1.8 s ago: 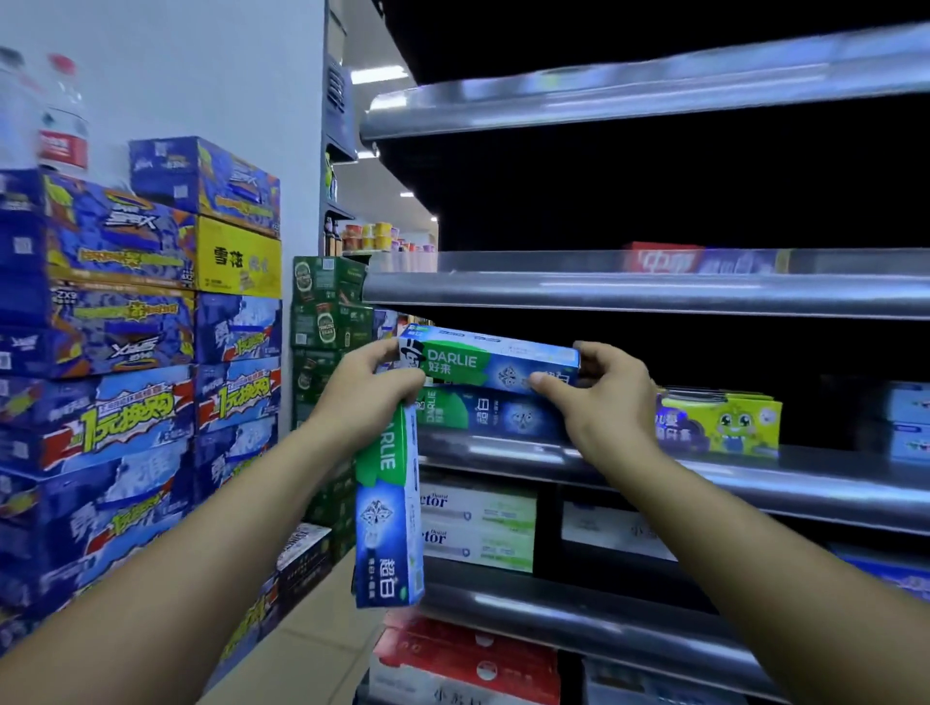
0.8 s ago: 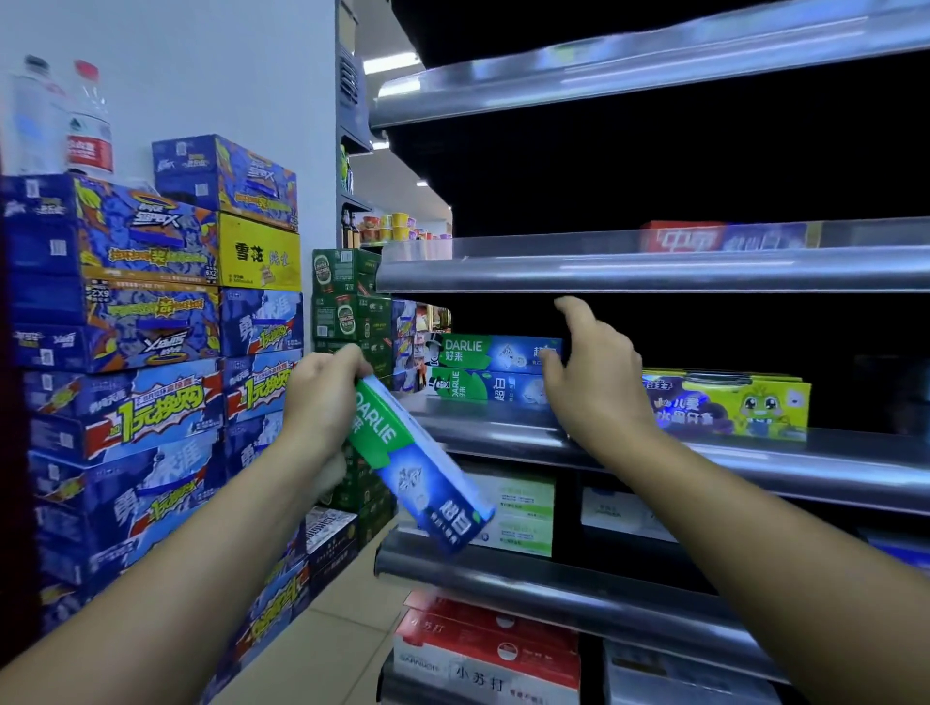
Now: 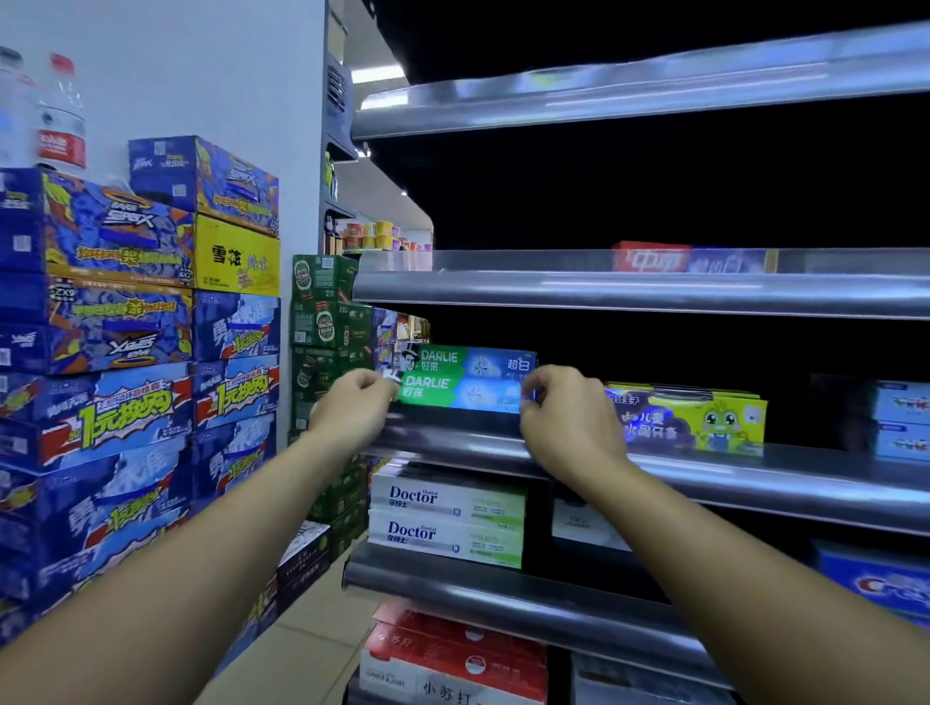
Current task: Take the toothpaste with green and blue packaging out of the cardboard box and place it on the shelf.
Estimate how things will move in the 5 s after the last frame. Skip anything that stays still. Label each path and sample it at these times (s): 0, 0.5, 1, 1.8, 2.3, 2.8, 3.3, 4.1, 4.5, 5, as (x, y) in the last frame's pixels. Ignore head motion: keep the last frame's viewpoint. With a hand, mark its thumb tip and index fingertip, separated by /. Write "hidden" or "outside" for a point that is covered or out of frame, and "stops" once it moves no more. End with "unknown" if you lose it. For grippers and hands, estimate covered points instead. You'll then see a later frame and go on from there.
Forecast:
green and blue Darlie toothpaste box: hidden hidden outside outside outside outside (491, 470) (466, 368) (474, 368) hidden
left hand: (392, 377)/(397, 386) (376, 400)/(383, 396) (446, 515)/(440, 498) outside outside outside (422, 479)/(399, 438) (412, 382)/(386, 373) (417, 370)/(397, 376) (451, 571)/(452, 566)
right hand: (533, 404)/(520, 388) (503, 417)/(529, 392) (646, 571)/(642, 521) outside outside outside (565, 465)/(586, 447) (519, 385)/(527, 344) (540, 383)/(531, 341) (662, 587)/(666, 572)

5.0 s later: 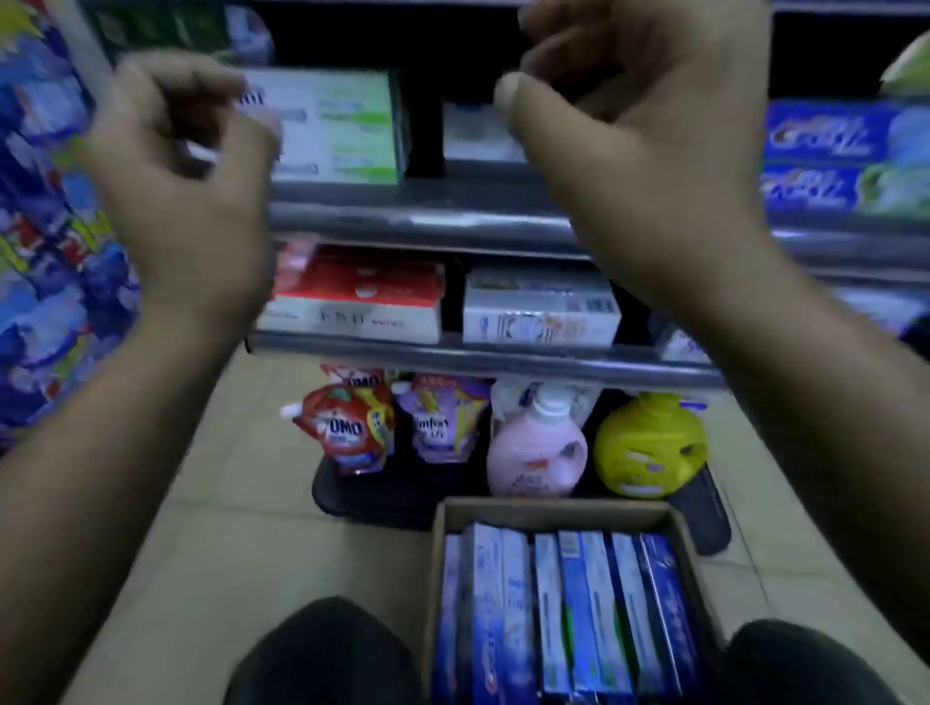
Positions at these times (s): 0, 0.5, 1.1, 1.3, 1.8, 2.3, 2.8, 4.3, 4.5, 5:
green and blue Darlie toothpaste box: (578, 611) (578, 611) (571, 597) (576, 571) (687, 483) (684, 491) (640, 385) outside outside outside
green and blue Darlie toothpaste box: (551, 613) (551, 613) (551, 613) (551, 613) (551, 613) (555, 606) (480, 481) (103, 68) (131, 95) outside
left hand: (254, 142)/(247, 126) (603, 594)/(556, 570) (577, 607)/(549, 627) (556, 588)/(556, 581) (578, 627)/(542, 635) (557, 666)/(529, 642) (441, 426)/(421, 398) outside outside outside
right hand: (525, 68)/(540, 70) (651, 485)/(651, 468) (655, 526)/(658, 517) (635, 502)/(639, 467) (739, 466)/(740, 451) (739, 475)/(749, 462) (730, 375)/(721, 343) outside outside outside

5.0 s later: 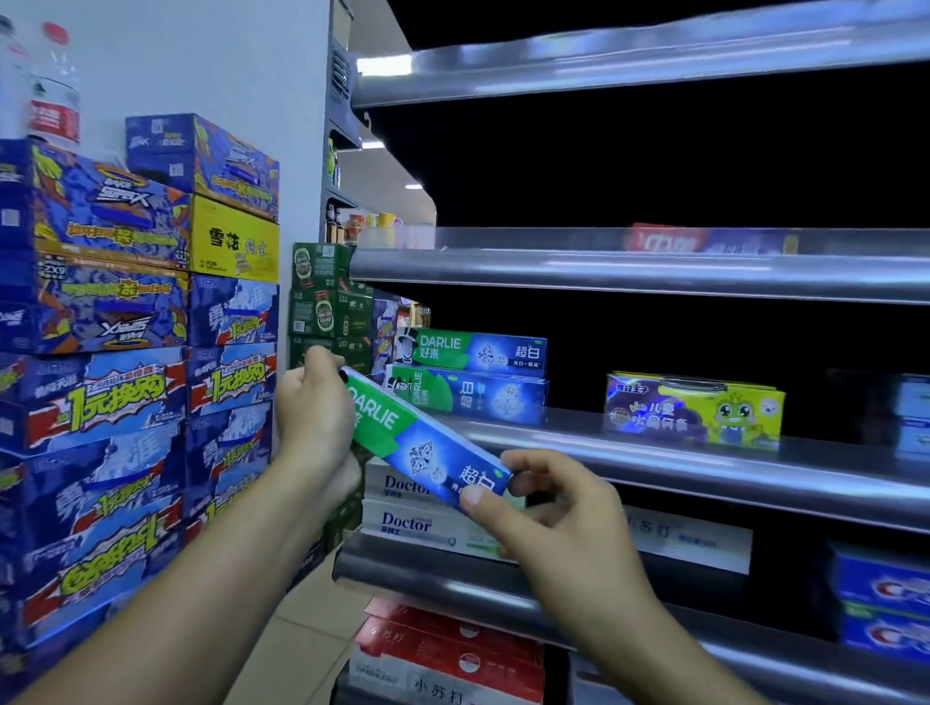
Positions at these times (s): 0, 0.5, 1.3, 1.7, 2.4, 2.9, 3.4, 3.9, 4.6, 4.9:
green and blue Darlie toothpaste box: (429, 443) (468, 335) (476, 354) stops
left hand: (322, 362)/(344, 365) (400, 310)/(386, 305) (422, 359)/(396, 356) (458, 426)/(439, 413) outside outside outside outside outside outside
right hand: (463, 491)/(492, 459) (539, 343)/(554, 316) (548, 374)/(534, 331) (627, 496)/(627, 458) outside outside outside outside outside outside

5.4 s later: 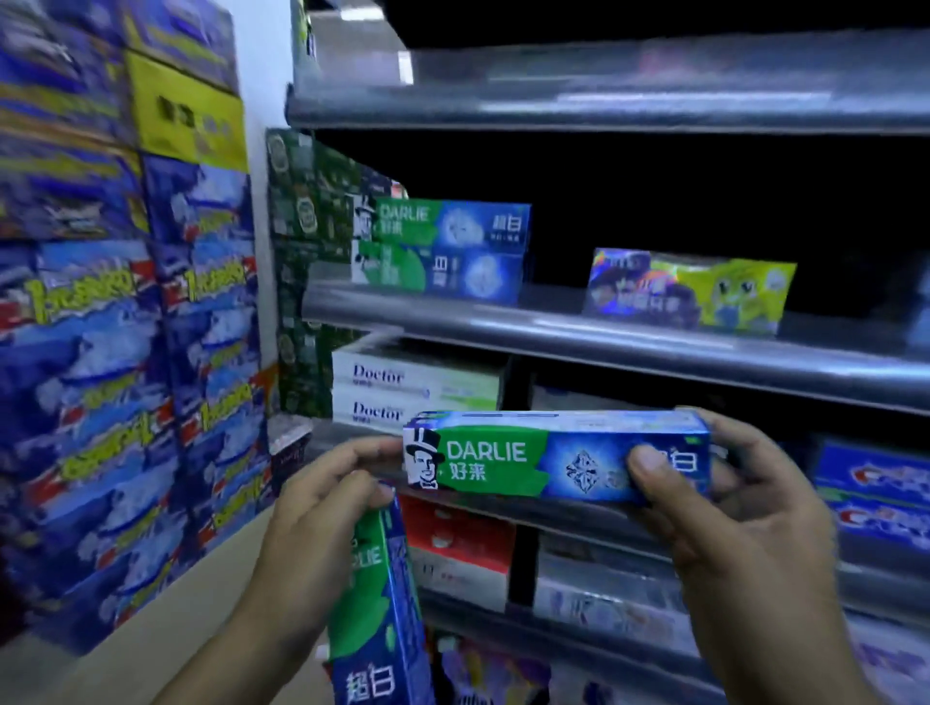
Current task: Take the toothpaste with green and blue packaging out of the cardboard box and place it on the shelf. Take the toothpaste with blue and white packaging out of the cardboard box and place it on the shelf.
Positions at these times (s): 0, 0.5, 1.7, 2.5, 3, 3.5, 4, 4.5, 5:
green and blue Darlie toothpaste box: (557, 456) (432, 243) (449, 275) stops
green and blue Darlie toothpaste box: (375, 611) (320, 430) (399, 317) (443, 232) hidden hidden hidden hidden hidden
left hand: (382, 483)/(407, 453) (318, 256)/(327, 230) (280, 232)/(299, 238) (371, 226)/(346, 222) (424, 342)/(401, 326) outside outside outside outside
right hand: (650, 466)/(676, 419) (487, 242)/(535, 196) (455, 346)/(486, 316) (511, 249)/(528, 188) (623, 410)/(636, 392) outside outside outside outside

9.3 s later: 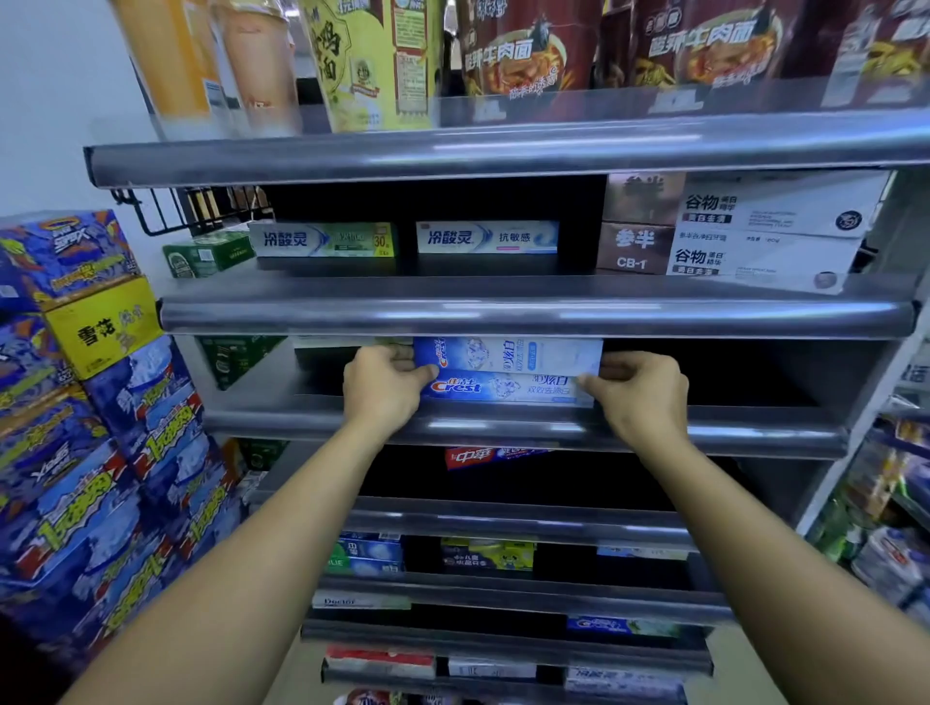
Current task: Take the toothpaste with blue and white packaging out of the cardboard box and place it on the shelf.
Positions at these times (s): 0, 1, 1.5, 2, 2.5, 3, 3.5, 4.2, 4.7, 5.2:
white toothpaste box with purple logo: hidden outside outside outside outside outside outside (524, 677) (488, 511) (343, 374)
dark blue toothpaste box: hidden outside outside outside outside outside outside outside (294, 605) (195, 520)
left hand: (436, 368)/(422, 360) outside outside outside outside outside outside outside/(378, 694) (338, 555)/(361, 503) (244, 412)/(253, 371)
right hand: (579, 375)/(592, 365) outside outside outside outside outside outside (567, 683)/(574, 655) (544, 535)/(551, 508) (386, 384)/(413, 351)

